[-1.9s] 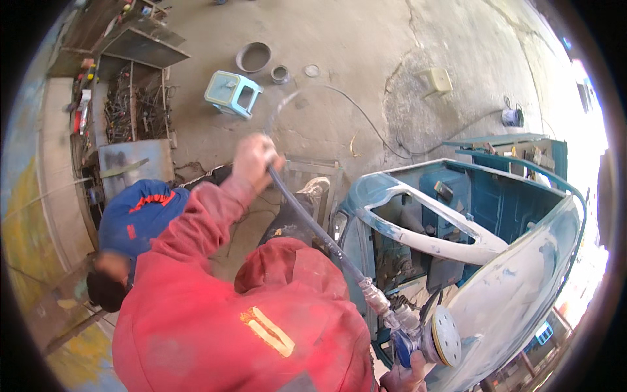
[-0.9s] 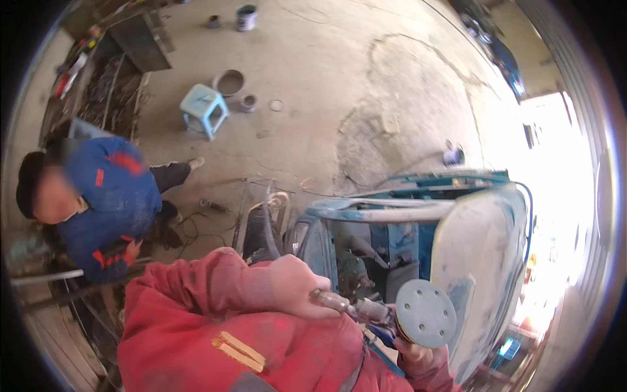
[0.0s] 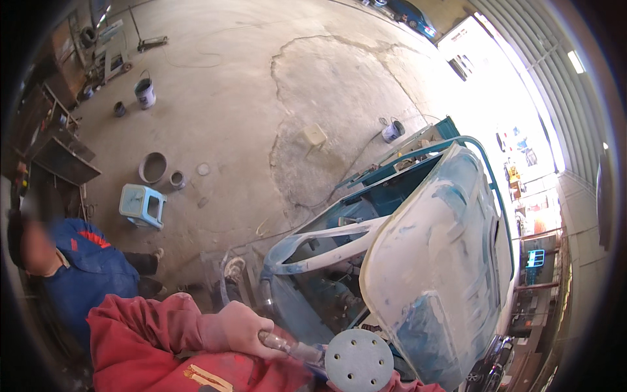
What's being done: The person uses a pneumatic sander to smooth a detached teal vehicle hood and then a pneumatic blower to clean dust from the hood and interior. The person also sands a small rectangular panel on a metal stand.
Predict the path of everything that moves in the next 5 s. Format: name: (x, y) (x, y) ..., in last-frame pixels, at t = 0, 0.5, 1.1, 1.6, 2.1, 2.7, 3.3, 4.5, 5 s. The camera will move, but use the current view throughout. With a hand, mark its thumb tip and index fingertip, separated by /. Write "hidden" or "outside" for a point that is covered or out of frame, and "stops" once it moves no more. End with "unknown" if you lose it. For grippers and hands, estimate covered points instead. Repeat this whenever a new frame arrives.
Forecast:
pneumatic orbital sander: (353, 361) (338, 357) (334, 322) (328, 370) outside (241, 390) (241, 388) (271, 372) (288, 384)
dark air hose: (223, 286) (283, 308) (275, 281) (274, 256) (285, 241) (261, 242) (240, 241) (257, 302) (259, 306)
left hand: (279, 356)/(261, 336) (290, 328)/(279, 305) (279, 300)/(278, 284) (267, 238)/(251, 242) (279, 275)/(270, 263) (233, 227)/(222, 219) (244, 214)/(254, 211) (260, 312)/(253, 306) (258, 297)/(249, 290)
right hand: (328, 374)/(320, 350) (313, 360)/(311, 335) (324, 334)/(337, 312) (340, 379)/(339, 369) outside (247, 390)/outside (244, 389)/outside (262, 371)/(271, 376) (265, 374)/(268, 384)

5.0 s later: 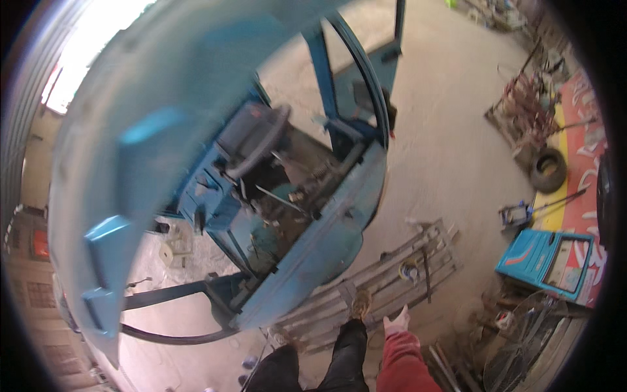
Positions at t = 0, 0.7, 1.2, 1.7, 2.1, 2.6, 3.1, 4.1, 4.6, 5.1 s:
dark air hose: (257, 363) (206, 354) (192, 376) outside outside outside outside hidden hidden hidden
orange air blow gun: hidden (83, 338) (83, 338) (83, 338) (142, 375) hidden hidden hidden hidden hidden
left hand: (231, 378)/(232, 380) (205, 379)/(213, 383) (192, 385)/(201, 388) outside outside outside outside unknown
right hand: (384, 317)/(407, 304) (61, 296)/(36, 245) (97, 362)/(75, 342) (121, 348)/(117, 330) (158, 361)/(155, 356) (94, 379)/(92, 377) unknown

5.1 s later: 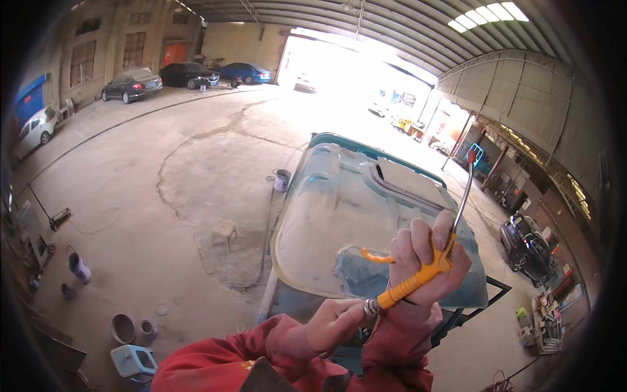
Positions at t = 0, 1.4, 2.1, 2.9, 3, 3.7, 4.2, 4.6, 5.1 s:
dark air hose: (368, 312) (237, 261) (229, 257) (227, 255) (227, 254) (262, 257) hidden hidden hidden
orange air blow gun: (431, 267) (225, 285) (210, 261) (193, 280) (193, 270) (303, 228) (331, 317) (363, 281) (345, 314)
left hand: (364, 309)/(366, 323) (228, 211)/(231, 192) (222, 212)/(216, 206) (188, 232)/(181, 231) (189, 238)/(181, 235) (292, 285)/(294, 255) (294, 348)/(292, 341) (322, 321)/(317, 318) (307, 350)/(304, 346)
right hand: (466, 243)/(444, 246) (252, 325)/(245, 320) (237, 303)/(237, 299) (224, 330)/(216, 323) (221, 334)/(212, 326) (287, 258)/(292, 248) (408, 285)/(426, 278) (422, 282)/(439, 264) (474, 288)/(459, 293)

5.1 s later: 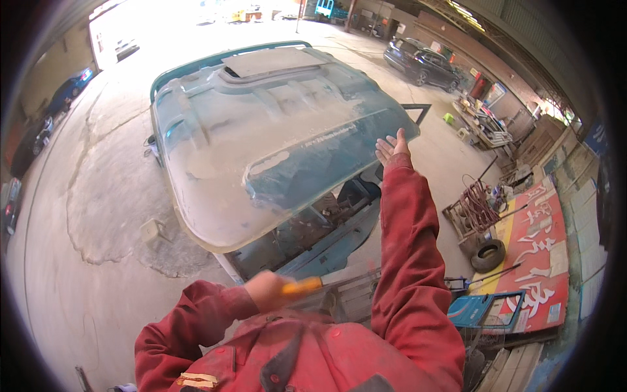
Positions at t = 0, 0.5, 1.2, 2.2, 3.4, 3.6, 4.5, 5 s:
dark air hose: hidden hidden hidden (209, 256) (190, 284) (183, 277) (222, 302) (226, 305)
orange air blow gun: (303, 287) (291, 293) (316, 319) (225, 304) (180, 325) (229, 316) (267, 320) (240, 330)
left hand: (299, 298)/(293, 295) (287, 303)/(280, 298) (308, 326)/(297, 315) (218, 320)/(206, 313) (179, 334)/(177, 329) (216, 320)/(207, 314) (259, 322)/(253, 320) (228, 338)/(222, 336)
right hand: (403, 128)/(389, 138) (402, 137)/(405, 144) (388, 164)/(403, 150) (429, 186)/(426, 194) (391, 293)/(395, 296) (380, 292)/(383, 295) (368, 326)/(370, 329) (369, 333)/(371, 334)

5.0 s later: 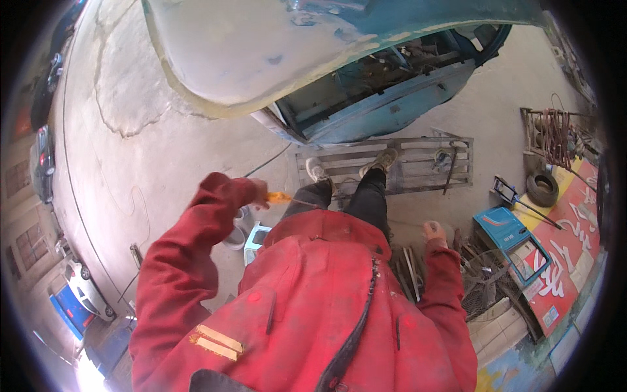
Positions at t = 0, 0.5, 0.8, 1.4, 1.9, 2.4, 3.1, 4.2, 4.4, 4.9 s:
dark air hose: (263, 165) (244, 170) (239, 168) (257, 170) (297, 160) (319, 162) (397, 174) (285, 208) (292, 203) (330, 188)
orange air blow gun: (278, 198) (266, 210) (275, 210) (274, 185) (334, 160) (396, 150) (454, 123) (468, 169) (420, 153) (321, 12)
left hand: (263, 209)/(256, 206) (249, 221)/(247, 218) (261, 224)/(258, 219) (269, 196)/(261, 195) (333, 174)/(323, 173) (385, 160)/(379, 161) (358, 181)/(353, 173) (260, 197)/(258, 201) (275, 190)/(274, 193) (263, 191)/(262, 193)
right hand: (423, 224)/(424, 224) (427, 219)/(427, 220) (426, 219)/(427, 220) (416, 216)/(418, 215) (379, 197)/(379, 195) (391, 148)/(380, 155) (460, 122)/(443, 123) (475, 170)/(459, 184) (423, 173)/(425, 165) (316, 20)/(345, 31)

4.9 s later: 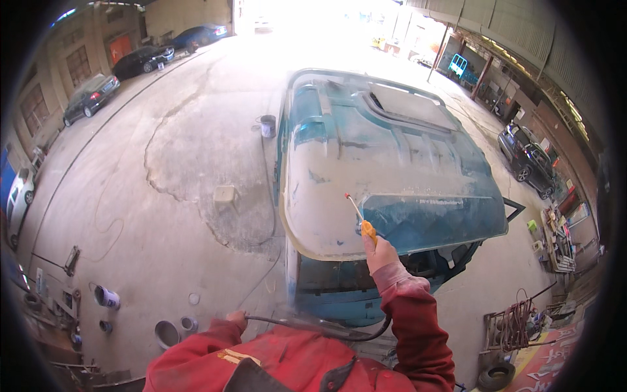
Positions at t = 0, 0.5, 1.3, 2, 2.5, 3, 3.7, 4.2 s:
dark air hose: (313, 328) (333, 327) (343, 314) (397, 325) (397, 327) (377, 325) (324, 330) (330, 339)
orange air blow gun: (368, 230) (414, 214) (467, 218) (479, 222) (454, 219) (409, 218) (351, 258) (407, 273)
left hand: (248, 315)/(245, 316) (259, 321)/(254, 323) (239, 311)/(235, 313) (269, 324)/(266, 325) (271, 327)/(269, 326) (266, 334)/(264, 337) (248, 339)/(246, 341) (244, 326)/(242, 328)
right hand: (367, 234)/(372, 242) (409, 215)/(410, 230) (461, 217)/(463, 229) (478, 220)/(478, 236) (453, 220)/(456, 236) (410, 219)/(414, 235) (349, 265)/(356, 269) (404, 280)/(411, 287)

